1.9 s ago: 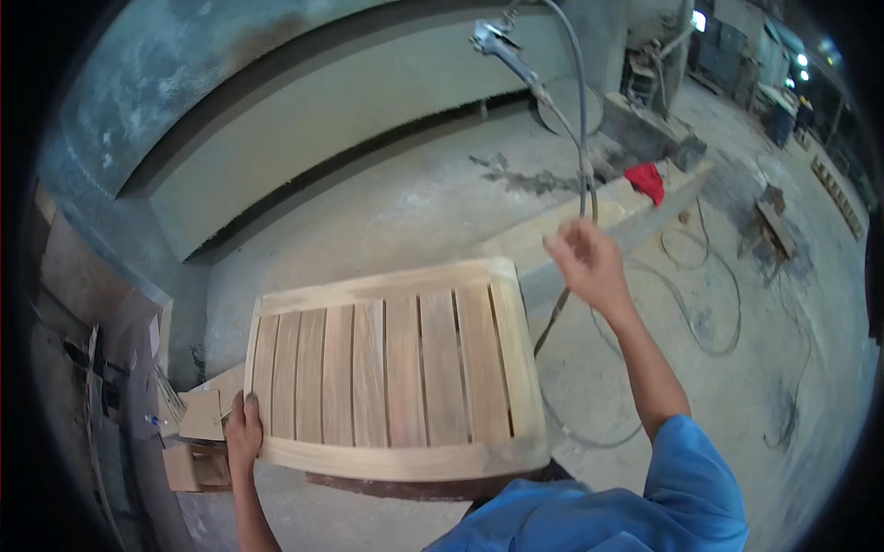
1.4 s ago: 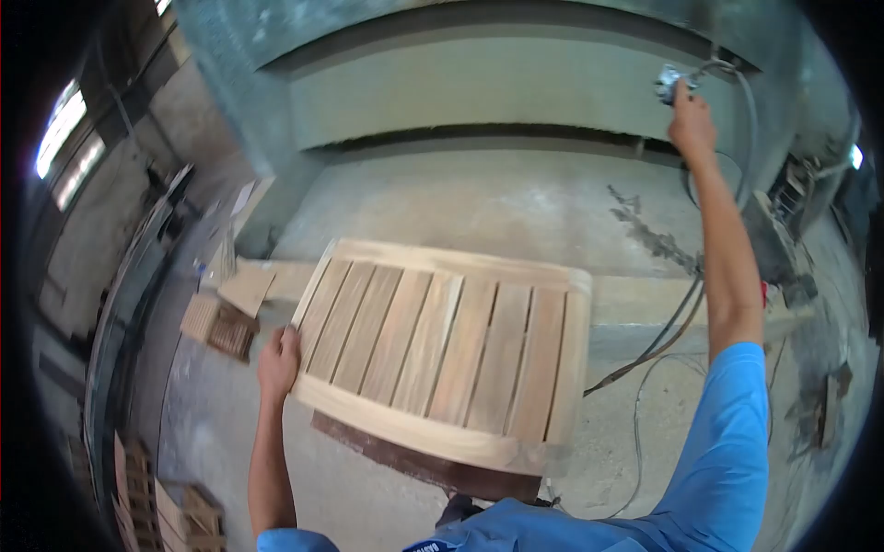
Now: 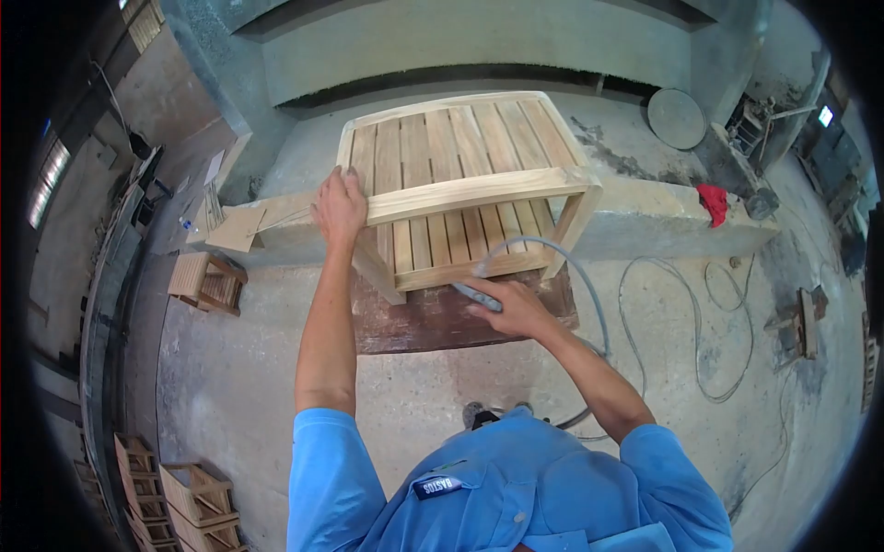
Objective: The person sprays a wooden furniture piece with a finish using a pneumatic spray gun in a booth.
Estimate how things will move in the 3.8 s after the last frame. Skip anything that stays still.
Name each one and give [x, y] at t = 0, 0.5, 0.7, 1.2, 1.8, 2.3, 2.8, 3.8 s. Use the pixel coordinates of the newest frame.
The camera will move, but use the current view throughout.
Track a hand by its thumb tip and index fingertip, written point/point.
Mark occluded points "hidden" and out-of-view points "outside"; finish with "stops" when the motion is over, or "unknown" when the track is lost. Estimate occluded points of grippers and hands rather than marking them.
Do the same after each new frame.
wooden slatted stool: [463, 190] [474, 191] [475, 185] [468, 194] [476, 247] [474, 287] stops
metal spray gun with hose: [477, 294] [657, 296] [677, 321] [654, 409] [659, 489] [687, 534] [683, 527] [643, 524]
left hand: [350, 174]/[337, 168] [367, 233]/[338, 238] [393, 203]/[395, 208] [357, 202]/[365, 202] [367, 330]/[384, 324] [379, 369]/[403, 364] [375, 375]/[400, 370] [369, 371]/[393, 366]
right hand: [473, 315]/[462, 283] [652, 311]/[660, 276] [673, 336]/[683, 304] [644, 425]/[663, 392] [640, 524]/[673, 480] outside/[706, 539] outside/[695, 520] outside/[651, 523]

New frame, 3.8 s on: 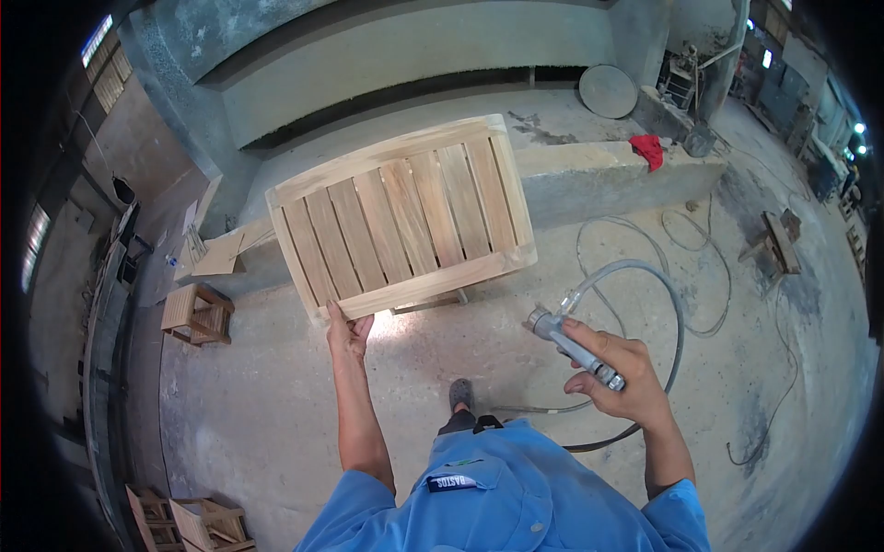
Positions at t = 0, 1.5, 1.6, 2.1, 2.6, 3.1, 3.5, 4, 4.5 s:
wooden slatted stool: [403, 221] [407, 213] [406, 213] [404, 211] [397, 214] [399, 224] [398, 238] [395, 240] [395, 226]
metal spray gun with hose: [573, 346] [652, 320] [634, 360] [664, 252] [600, 336] [577, 393] [568, 419] [513, 376] [463, 279]
left hand: [326, 299]/[349, 301] [319, 291]/[339, 295] [319, 291]/[339, 296] [322, 291]/[342, 293] [323, 289]/[343, 291] [326, 278]/[338, 281] [329, 251]/[337, 254] [321, 266]/[328, 270] [321, 237]/[298, 231]
right hand: [561, 391]/[566, 323] [630, 362]/[650, 298] [616, 399]/[629, 341] [637, 297]/[667, 221] [587, 365]/[598, 314] [570, 411]/[581, 374] [557, 429]/[574, 404] [508, 384]/[516, 363] [457, 288]/[461, 264]

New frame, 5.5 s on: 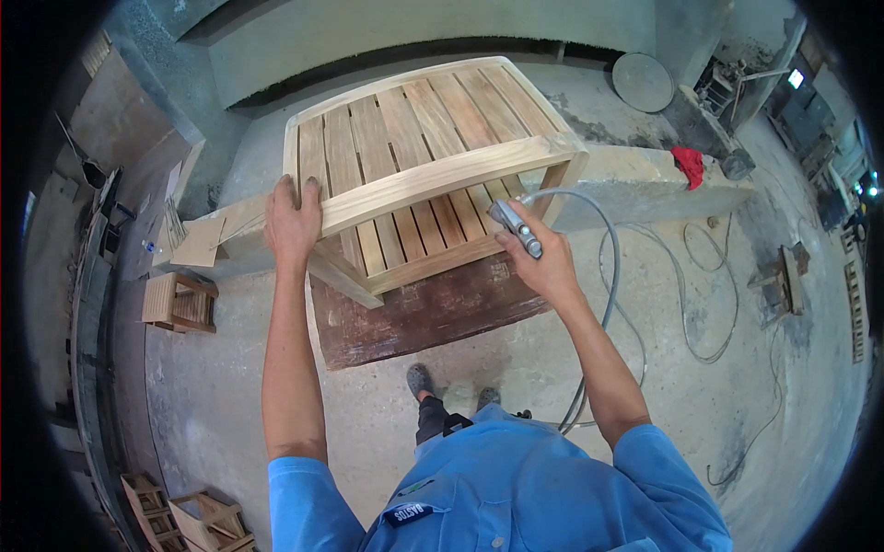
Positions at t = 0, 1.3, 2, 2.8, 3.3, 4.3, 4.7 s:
wooden slatted stool: [431, 177] [425, 177] [425, 181] [421, 185] [436, 180] [454, 193] [474, 210]
metal spray gun with hose: [515, 226] [544, 226] [475, 302] [412, 233] [531, 208] [499, 293] [485, 312]
left hand: [310, 182]/[284, 178] [313, 182]/[288, 177] [315, 187]/[289, 179] [317, 189]/[285, 182] [317, 187]/[286, 179] [318, 181]/[296, 171] [372, 193]/[354, 185]
right hand: [501, 237]/[512, 207] [528, 235]/[540, 203] [468, 320]/[467, 285] [400, 241]/[407, 218] [520, 207]/[533, 190] [497, 311]/[488, 273] [479, 331]/[476, 294]

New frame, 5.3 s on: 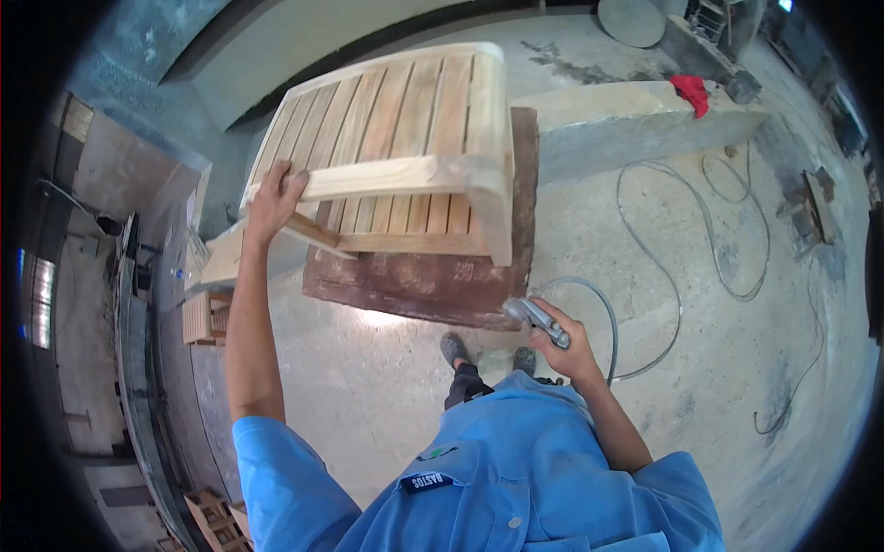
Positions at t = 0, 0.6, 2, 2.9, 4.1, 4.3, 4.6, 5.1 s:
wooden slatted stool: [389, 159] [376, 176] [399, 204] [399, 204] [399, 204] [399, 204] [399, 204] [372, 180]
metal spray gun with hose: [536, 319] [602, 348] [603, 393] [673, 406] [570, 423] [589, 413] [581, 396] [520, 360]
brown square turntable: [428, 235] [429, 224] [453, 217] stops
left hand: [302, 176]/[287, 165] [419, 300]/[412, 281] [441, 409]/[437, 404] [460, 452]/[454, 445] [472, 472]/[470, 469] [438, 445]/[439, 442] [377, 322]/[361, 310] [340, 242]/[319, 231]
right hand: [532, 335]/[533, 304] [607, 374]/[604, 322] [592, 408]/[603, 378] [639, 434]/[683, 388] [563, 440]/[565, 409] [583, 428]/[586, 398] [575, 409]/[581, 381] [512, 377]/[525, 348]

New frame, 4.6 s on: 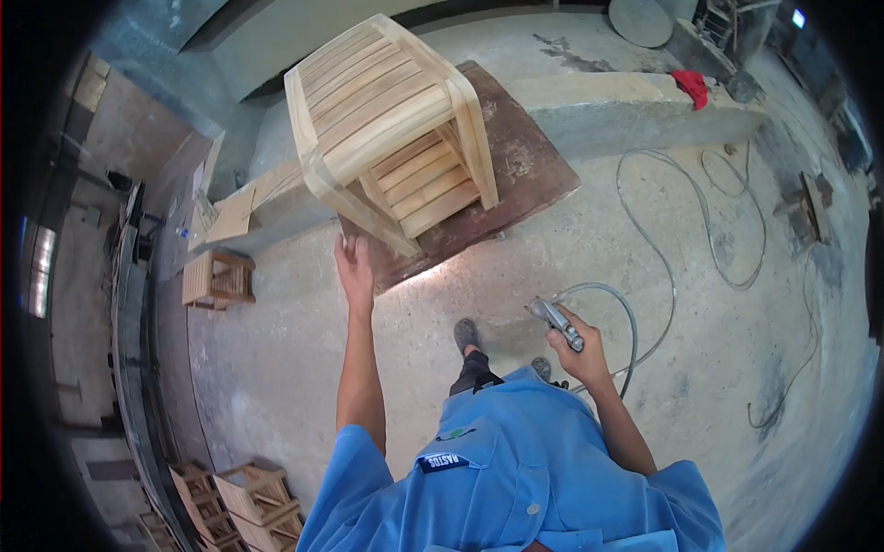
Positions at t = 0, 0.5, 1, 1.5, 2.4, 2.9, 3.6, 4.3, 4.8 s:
wooden slatted stool: [389, 135] [371, 117] [344, 66] [341, 55] [344, 51] [346, 48] [341, 39] stops
metal spray gun with hose: [555, 322] [492, 273] [453, 200] [437, 158] [417, 132] [370, 146] [367, 147] [397, 126] [378, 131]
left hand: [363, 243]/[351, 236] [337, 165]/[320, 159] [275, 45]/[270, 62] [293, 51]/[276, 63] [298, 47]/[288, 55] stops
right hand: [548, 334]/[555, 307] [483, 287]/[498, 263] [440, 224]/[455, 187] [428, 179]/[439, 144] [399, 144]/[422, 123] [357, 162]/[372, 137] [365, 153]/[374, 136] [386, 132]/[401, 122] [369, 134]/[382, 125]

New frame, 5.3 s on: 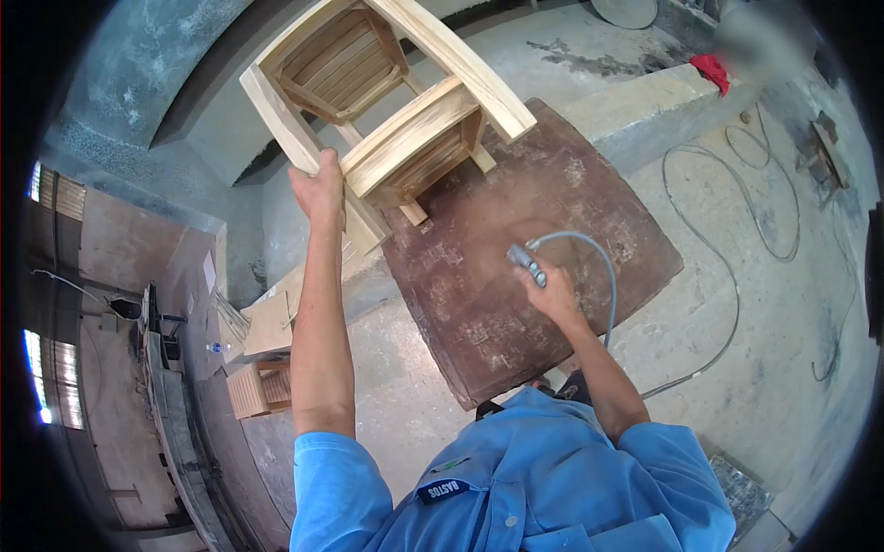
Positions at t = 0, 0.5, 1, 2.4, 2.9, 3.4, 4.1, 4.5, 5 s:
wooden slatted stool: [384, 117] [392, 110] [406, 148] [454, 225] [432, 223] [464, 203] [450, 195] [441, 204] [437, 214]
metal spray gun with hose: [526, 264] [587, 224] [599, 82] [624, 203] [632, 262] [581, 199] [564, 192] [546, 232] [529, 323]
brown square turntable: [525, 251] [525, 251] [525, 251] [525, 251] [525, 251] [548, 254] [551, 262] [542, 268] [542, 268]
left hand: [330, 150]/[311, 159] [337, 166]/[321, 172] [372, 226]/[357, 234] [473, 355]/[453, 346] [384, 352]/[366, 352] [368, 287]/[326, 270] [343, 278]/[311, 264] [336, 278]/[306, 264] [328, 279]/[299, 265]
right hand: [518, 271]/[526, 251] [579, 229]/[585, 214] [596, 92]/[584, 76] [622, 205]/[617, 209] [631, 269]/[625, 256] [576, 207]/[573, 190] [554, 200]/[558, 182] [536, 246]/[535, 224] [530, 341]/[522, 311]

